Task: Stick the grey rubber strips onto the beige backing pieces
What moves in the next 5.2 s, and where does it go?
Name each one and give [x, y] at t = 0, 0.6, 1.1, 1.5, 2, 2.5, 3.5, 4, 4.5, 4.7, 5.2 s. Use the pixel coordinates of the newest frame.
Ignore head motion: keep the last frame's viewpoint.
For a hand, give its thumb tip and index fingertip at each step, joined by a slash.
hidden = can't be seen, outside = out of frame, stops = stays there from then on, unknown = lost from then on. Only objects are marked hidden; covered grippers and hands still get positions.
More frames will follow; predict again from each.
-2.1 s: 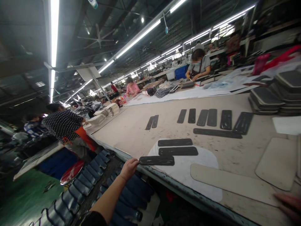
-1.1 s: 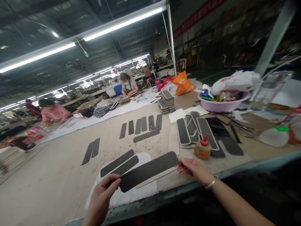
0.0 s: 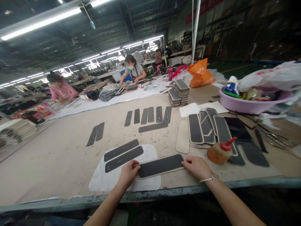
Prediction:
left hand: [139, 167]/[139, 165] [137, 168]/[138, 166] [137, 167]/[138, 166] [138, 167]/[138, 166] [138, 167]/[137, 166] [138, 177]/[142, 173] [137, 177]/[143, 173] [137, 177]/[142, 173] [149, 173]/[149, 162] [151, 175]/[149, 163] [154, 177]/[148, 175]
right hand: [183, 161]/[187, 168] [183, 164]/[187, 170] [184, 164]/[187, 169] [184, 165]/[187, 170] [183, 165]/[187, 170] [184, 165]/[187, 170] [154, 184]/[153, 163] [174, 177]/[177, 160] unknown

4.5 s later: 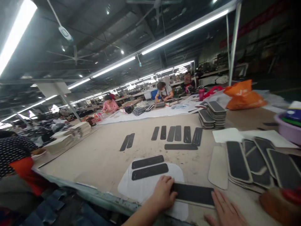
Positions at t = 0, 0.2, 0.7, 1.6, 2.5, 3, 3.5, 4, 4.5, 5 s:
grey rubber strip: [192, 193] [190, 194] [184, 193] [189, 208] [191, 206] [194, 206] [186, 206] [184, 205] [178, 200] [174, 165]
beige backing piece: [192, 194] [192, 194] [194, 195] [200, 212] [196, 207] [197, 206] [189, 207] [187, 206] [180, 201] [175, 165]
left hand: [175, 194]/[175, 182] [177, 198]/[174, 183] [180, 201]/[174, 196] [198, 225]/[196, 221] [188, 207]/[186, 206] [182, 207]/[183, 201] [183, 206]/[181, 200] [180, 207]/[173, 211] [182, 212]/[176, 210] [187, 172]/[184, 173]

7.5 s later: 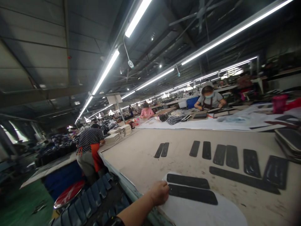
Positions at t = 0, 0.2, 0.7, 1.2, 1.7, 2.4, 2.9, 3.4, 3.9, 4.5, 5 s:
grey rubber strip: [191, 194] [192, 194] [192, 190] [224, 216] outside outside outside outside outside stops
left hand: [167, 194]/[168, 192] [169, 194]/[169, 192] [167, 191]/[168, 192] [191, 204]/[193, 207] outside outside [211, 220]/[209, 225] [210, 222]/outside [214, 225]/outside outside [208, 221]/[206, 218]

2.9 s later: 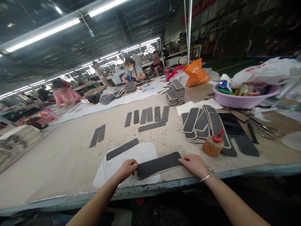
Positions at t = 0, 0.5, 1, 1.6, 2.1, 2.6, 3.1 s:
left hand: [136, 166]/[136, 169] [137, 166]/[138, 170] [139, 166]/[138, 169] [140, 167]/[138, 169] [136, 167]/[136, 165] [136, 172]/[139, 167] [137, 171]/[141, 169]
right hand: [179, 159]/[185, 167] [178, 159]/[183, 166] [178, 159]/[183, 166] [179, 160]/[183, 166] [178, 160]/[183, 167] [178, 160]/[183, 166] [177, 156]/[182, 158]

